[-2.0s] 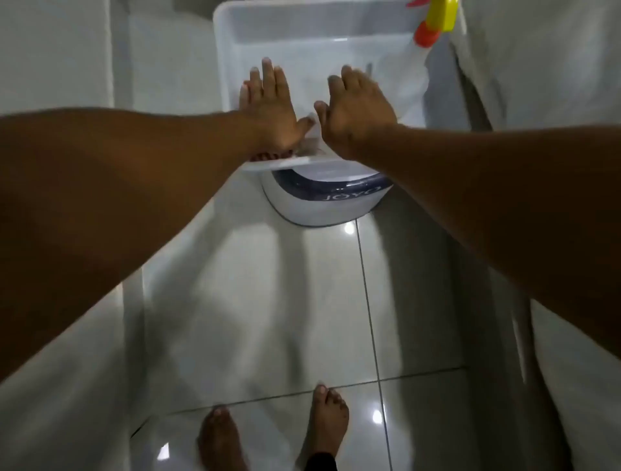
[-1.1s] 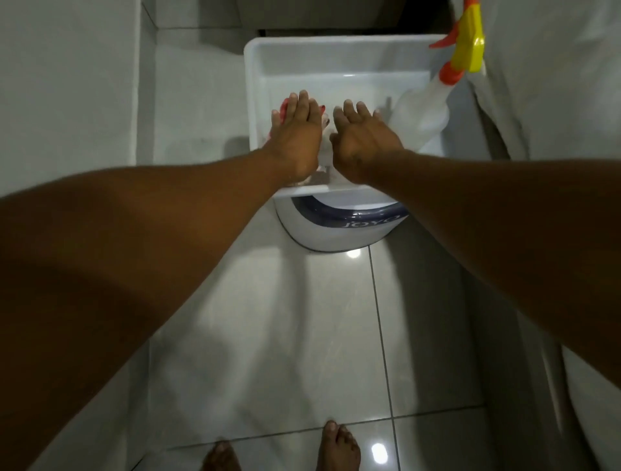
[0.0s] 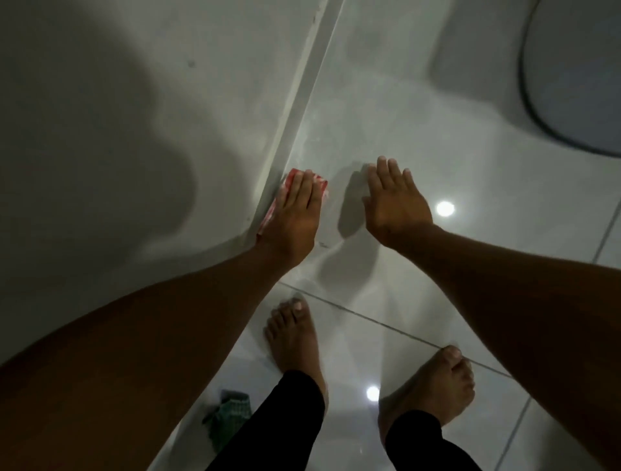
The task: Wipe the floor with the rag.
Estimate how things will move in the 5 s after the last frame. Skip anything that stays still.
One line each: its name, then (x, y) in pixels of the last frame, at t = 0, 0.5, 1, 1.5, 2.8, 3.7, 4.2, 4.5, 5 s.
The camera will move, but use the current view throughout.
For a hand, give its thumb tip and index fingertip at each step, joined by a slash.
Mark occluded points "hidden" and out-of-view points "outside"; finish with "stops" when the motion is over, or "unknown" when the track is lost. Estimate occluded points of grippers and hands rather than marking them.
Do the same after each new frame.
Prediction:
red and white checkered rag: (292, 208) (297, 185) (296, 183) (295, 193) (335, 73) (341, 56) (331, 88) (353, 22) (326, 101)
left hand: (302, 221)/(314, 178) (311, 190)/(311, 158) (310, 185)/(312, 155) (306, 197)/(316, 169) (346, 90)/(354, 39) (356, 72)/(370, 29) (343, 103)/(351, 54) (366, 55)/outside (342, 123)/(349, 65)
right hand: (368, 193)/(375, 163) (366, 163)/(378, 130) (368, 159)/(379, 125) (368, 161)/(379, 126) stops

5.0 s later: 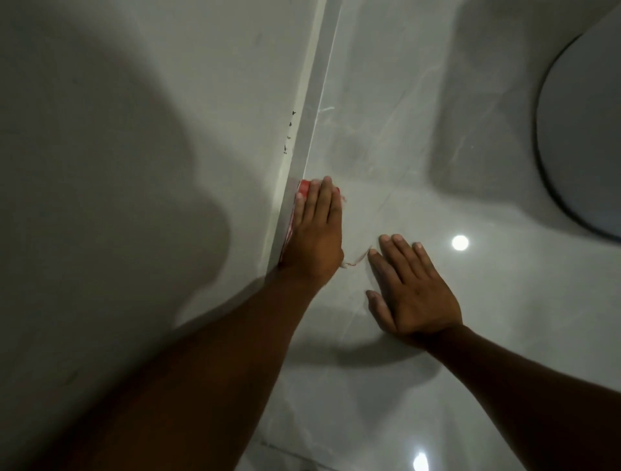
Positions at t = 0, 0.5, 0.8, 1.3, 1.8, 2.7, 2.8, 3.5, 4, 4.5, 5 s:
red and white checkered rag: (312, 222) (338, 118) (330, 135) (289, 325) (295, 298) (312, 228) (299, 298) (324, 175) (327, 166) (288, 356) (324, 184)
left hand: (335, 240)/(332, 184) (354, 145)/(361, 84) (344, 158)/(346, 102) (311, 316)/(307, 287) (305, 311)/(316, 265) (318, 239)/(331, 198) (308, 308)/(318, 266) (335, 188)/(341, 136) (350, 184)/(346, 130) (304, 360)/(305, 317) (341, 188)/(344, 146)

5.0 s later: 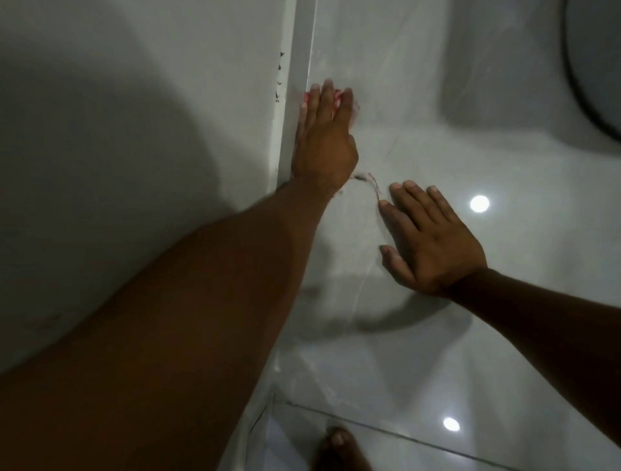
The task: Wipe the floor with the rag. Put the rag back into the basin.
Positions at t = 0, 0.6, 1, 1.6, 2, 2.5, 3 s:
red and white checkered rag: (325, 136) (318, 195) (335, 91) (308, 270) (345, 277) hidden outside
left hand: (344, 138)/(343, 90) (331, 199)/(337, 152) (356, 121)/(354, 47) (311, 283)/(328, 237) (367, 292)/(370, 213) unknown
right hand: (386, 244)/(391, 196) (385, 245)/(390, 198) (387, 244)/(390, 198) (387, 246)/(389, 199) (513, 217)/(497, 161) unknown

